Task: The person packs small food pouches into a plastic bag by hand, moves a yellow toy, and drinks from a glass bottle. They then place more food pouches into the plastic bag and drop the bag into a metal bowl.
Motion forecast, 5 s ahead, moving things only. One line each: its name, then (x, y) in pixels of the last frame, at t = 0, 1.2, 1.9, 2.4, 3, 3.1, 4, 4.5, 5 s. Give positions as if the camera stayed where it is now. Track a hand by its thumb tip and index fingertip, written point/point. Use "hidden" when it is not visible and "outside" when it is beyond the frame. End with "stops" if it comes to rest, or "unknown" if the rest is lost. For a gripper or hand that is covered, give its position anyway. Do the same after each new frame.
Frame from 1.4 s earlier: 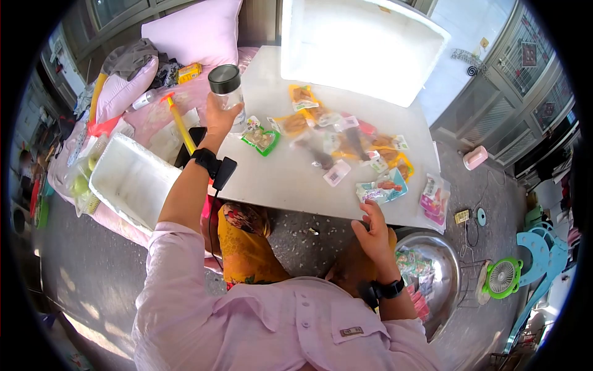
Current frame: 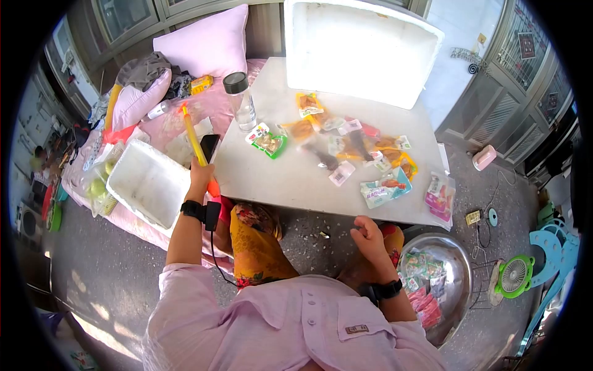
clear glass bottle with dark lid: (241, 102) (241, 102) (241, 102) (248, 88) (259, 69) (262, 67) (262, 67) (265, 63) (269, 60)
yellow and orange toy water squirter: (196, 145) (220, 222) (223, 209) (225, 199) (229, 162) (226, 157) (226, 143) (234, 147) (237, 145)
left hand: (211, 166)/(198, 156) (218, 305)/(209, 285) (209, 288)/(203, 266) (215, 274)/(208, 251) (218, 225)/(212, 203) (215, 216)/(209, 193) (216, 198)/(213, 179) (217, 204)/(215, 183) (227, 195)/(223, 172)
right hand: (351, 232)/(356, 219) (340, 241)/(344, 227) (347, 240)/(351, 227) (348, 238)/(352, 226) (351, 237)/(355, 226) stops

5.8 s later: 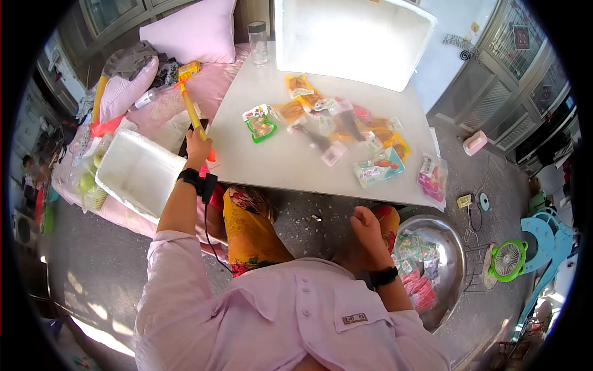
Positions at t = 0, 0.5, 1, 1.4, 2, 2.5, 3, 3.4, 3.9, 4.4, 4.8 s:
clear plastic zip bag: hidden hidden (157, 179) (158, 166) (281, 174) (288, 175) (311, 161) (304, 159) (301, 170) (285, 165) (287, 160)
left hand: (207, 139)/(199, 127) (163, 197)/(157, 190) (161, 192)/(160, 193) (161, 176)/(162, 178) (299, 178)/(295, 180) (309, 183)/(304, 177) (297, 175)/(295, 167) (277, 161)/(281, 160) (271, 169)/(273, 168) (288, 182)/(282, 173) (312, 181)/(306, 182)
right hand: (351, 219)/(355, 210) (350, 220)/(353, 210) (352, 224)/(354, 215) (346, 219)/(348, 210) (315, 176)/(311, 176) (319, 174)/(318, 177) (334, 164)/(328, 163) (330, 175)/(320, 176) (323, 172)/(319, 178) (318, 172)/(316, 178) (315, 173)/(310, 179)

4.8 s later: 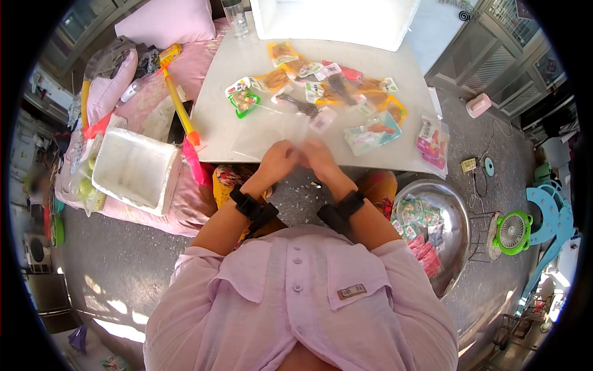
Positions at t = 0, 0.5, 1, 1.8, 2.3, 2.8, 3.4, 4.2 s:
clear plastic zip bag: (271, 134) (267, 135) (261, 136) (253, 136) (261, 128) (268, 121) (257, 134) (266, 133)
clear pouch of dark meat with white label: (306, 108) (306, 108) (306, 108) (306, 108) (306, 108) (306, 108) (304, 108) (349, 142)
left hand: (298, 153)/(293, 154) (275, 142)/(275, 143) (276, 145)/(273, 146) (285, 148)/(283, 146) (296, 141)/(295, 140) (284, 135)/(287, 132) (280, 157)/(280, 152) (294, 149)/(294, 149)
right hand: (302, 145)/(298, 151) (294, 140)/(298, 145) (262, 73)/(264, 76) (210, 94)/(207, 85) (291, 94)/(295, 86) (339, 102)/(334, 94) (316, 113)/(320, 99) (376, 147)/(374, 136)

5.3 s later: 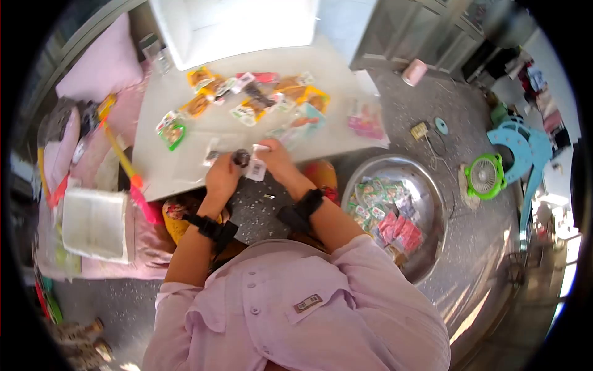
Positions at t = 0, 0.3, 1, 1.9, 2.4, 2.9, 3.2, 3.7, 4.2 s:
clear plastic zip bag: (225, 156) (236, 159) (210, 151) (206, 156) (212, 157) (212, 161) (212, 160) (202, 158) (201, 158)
clear pouch of dark meat with white label: (237, 159) (234, 163) (210, 152) (207, 152) (210, 152) (207, 153) (207, 152) (204, 149) hidden
clear pouch of dark meat with white label: (257, 94) (257, 94) (257, 94) (270, 121) (258, 158) (224, 163) (217, 164) (194, 164) (190, 159)
left hand: (233, 162)/(233, 156) (232, 163)/(229, 155) (230, 161)/(229, 156) (230, 162)/(229, 162) (230, 159)/(228, 158) (236, 162)/(233, 161) (234, 165)/(232, 165) (235, 167)/(230, 164) (219, 110)/(215, 105)
right hand: (256, 154)/(257, 147) (248, 157)/(250, 153) (252, 129)/(255, 120) (298, 124)/(295, 122) (294, 155)/(291, 155) (241, 157)/(240, 162) (241, 156)/(244, 160) (242, 144)/(244, 143) (254, 134)/(256, 134)

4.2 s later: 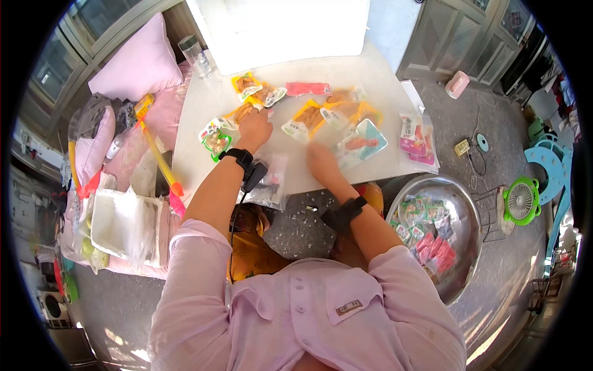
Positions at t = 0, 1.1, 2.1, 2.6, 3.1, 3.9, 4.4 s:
clear pouch of dark meat with white label: (259, 193) (259, 193) (240, 188) (244, 193) (242, 194) hidden hidden
clear pouch of dark meat with white label: (272, 98) (304, 157) (321, 199) (308, 204) (284, 190) (259, 178) (259, 177)
left hand: (269, 123)/(264, 117) (292, 183)/(292, 181) (277, 190)/(275, 182) (278, 202)/(277, 198) (281, 206)/(279, 203) (284, 203)/(284, 199) (271, 192)/(272, 186)
right hand: (307, 153)/(308, 152) (306, 179)/(303, 173) (344, 206)/(333, 198) (327, 205)/(317, 208) (310, 189)/(302, 194) (291, 189)/(289, 192) (299, 191)/(301, 187)

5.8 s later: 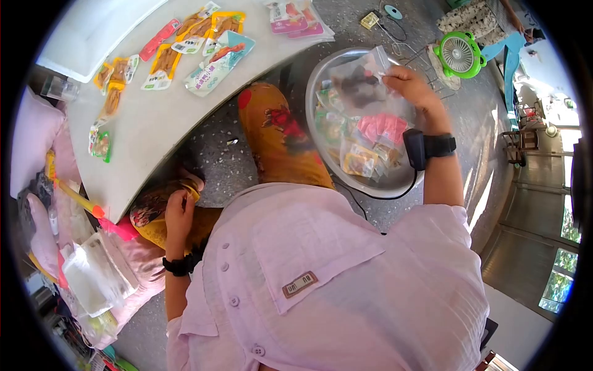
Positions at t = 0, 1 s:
right hand: (389, 79)/(383, 77) (309, 99)/(309, 98)

